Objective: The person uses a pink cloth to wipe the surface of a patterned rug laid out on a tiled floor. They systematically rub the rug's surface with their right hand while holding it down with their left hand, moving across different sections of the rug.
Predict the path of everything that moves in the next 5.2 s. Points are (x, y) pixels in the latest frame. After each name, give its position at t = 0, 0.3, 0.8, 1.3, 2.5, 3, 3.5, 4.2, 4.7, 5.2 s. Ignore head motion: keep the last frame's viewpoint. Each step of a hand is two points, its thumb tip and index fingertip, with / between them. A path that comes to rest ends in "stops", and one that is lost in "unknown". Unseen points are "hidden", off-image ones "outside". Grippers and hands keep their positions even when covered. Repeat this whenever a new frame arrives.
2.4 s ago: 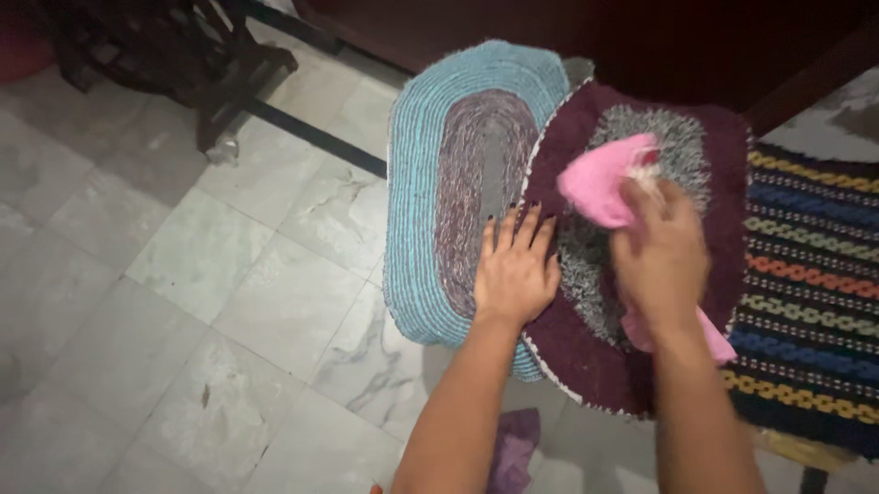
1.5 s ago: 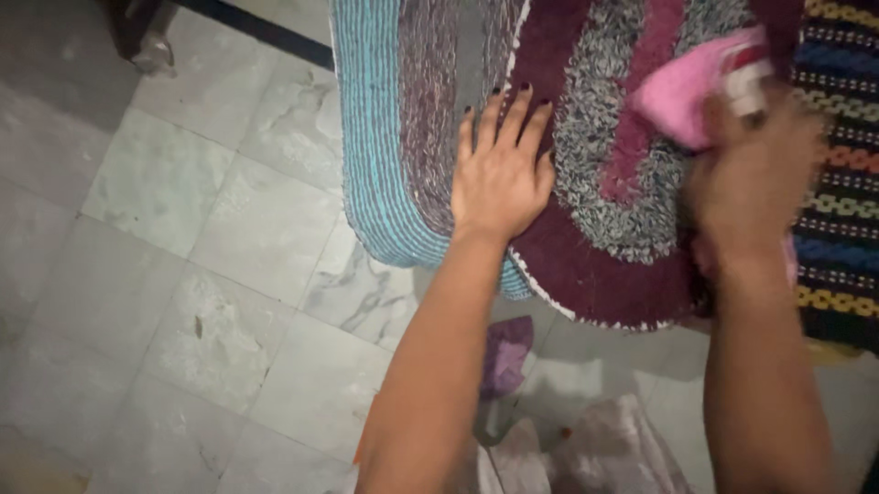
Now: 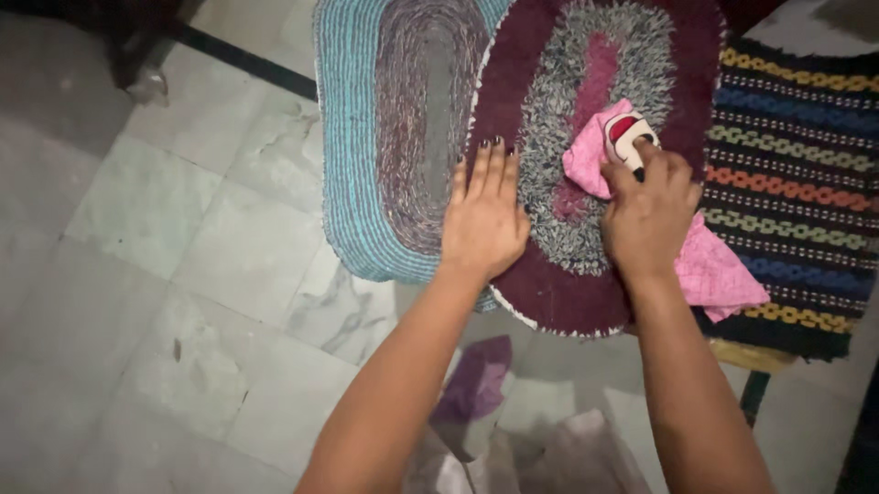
pink cloth with white and red brush: (632, 176) (600, 212) (604, 243) (690, 201) (641, 244) (680, 190) (592, 202) (591, 203) (582, 140) (547, 151)
left hand: (520, 205)/(510, 149) (522, 213)/(513, 152) (523, 208)/(513, 152) (522, 212)/(515, 153) (525, 210)/(518, 153) (522, 210)/(515, 153) (527, 207)/(515, 149) (525, 233)/(497, 177) (528, 224)/(495, 171) (524, 219)/(494, 170)
right hand: (622, 187)/(610, 172) (611, 234)/(585, 210) (634, 250)/(602, 228) (682, 240)/(664, 218) (685, 269)/(657, 248) (686, 234)/(666, 215) (597, 212)/(574, 191) (585, 208)/(571, 190) (571, 159)/(550, 137) (536, 153)/(516, 131)

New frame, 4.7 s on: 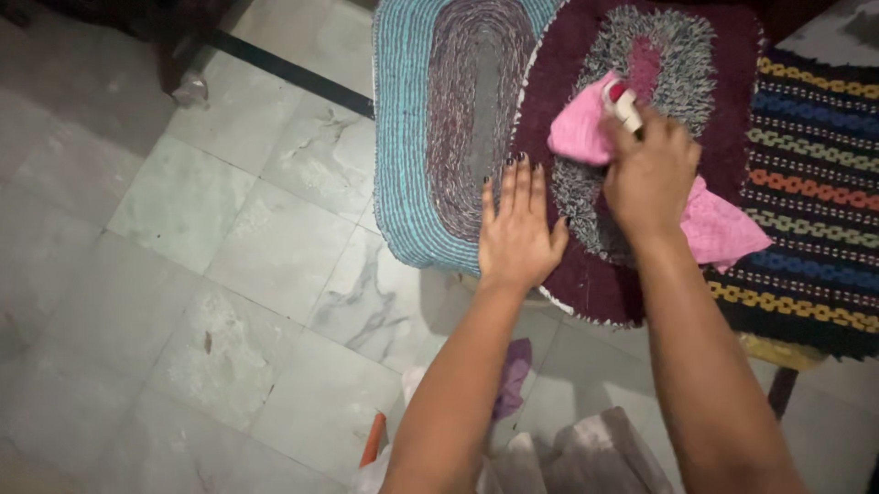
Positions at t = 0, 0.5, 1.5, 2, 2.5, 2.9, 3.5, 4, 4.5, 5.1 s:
pink cloth with white and red brush: (618, 140) (584, 151) (625, 168) (628, 177) (641, 233) (700, 205) (624, 227) (637, 125) (591, 142) (680, 172)
left hand: (562, 220)/(532, 169) (559, 216)/(531, 168) (550, 207)/(525, 159) (549, 207)/(525, 157) (550, 205)/(526, 155) (549, 205)/(525, 155) (549, 202)/(525, 153) (550, 197)/(524, 152) (554, 197)/(528, 154) (544, 220)/(539, 173)
right hand: (607, 158)/(587, 137) (573, 152)/(554, 131) (619, 196)/(607, 164) (618, 195)/(601, 171) (672, 244)/(647, 215) (708, 235)/(688, 216) (652, 222)/(636, 214) (615, 161)/(604, 133) (609, 158)/(588, 132) (671, 198)/(665, 163)

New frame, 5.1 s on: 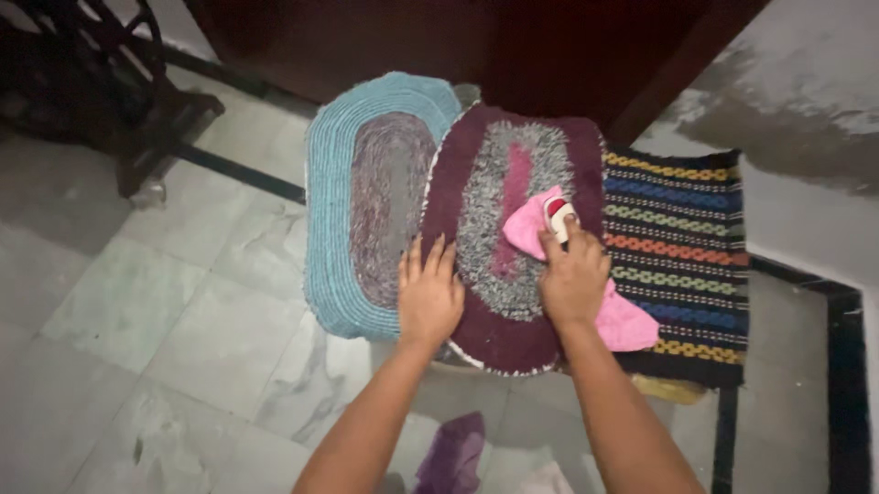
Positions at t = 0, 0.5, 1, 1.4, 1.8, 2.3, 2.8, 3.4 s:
pink cloth with white and red brush: (556, 240) (583, 239) (584, 258) (501, 262) (526, 242) stops
maroon oval rug with shaggy grey center: (512, 226) (506, 228) (514, 254) (517, 242) stops
left hand: (456, 281)/(449, 244) (457, 341)/(471, 307) (464, 327)/(473, 301) (457, 278)/(436, 234) (457, 270)/(435, 228) (459, 269)/(445, 228) (458, 263)/(450, 226) (460, 263)/(453, 224)
right hand: (553, 260)/(544, 233) (574, 257)/(583, 222) (595, 281)/(586, 247) (500, 283)/(486, 256) (517, 259)/(508, 231) stops

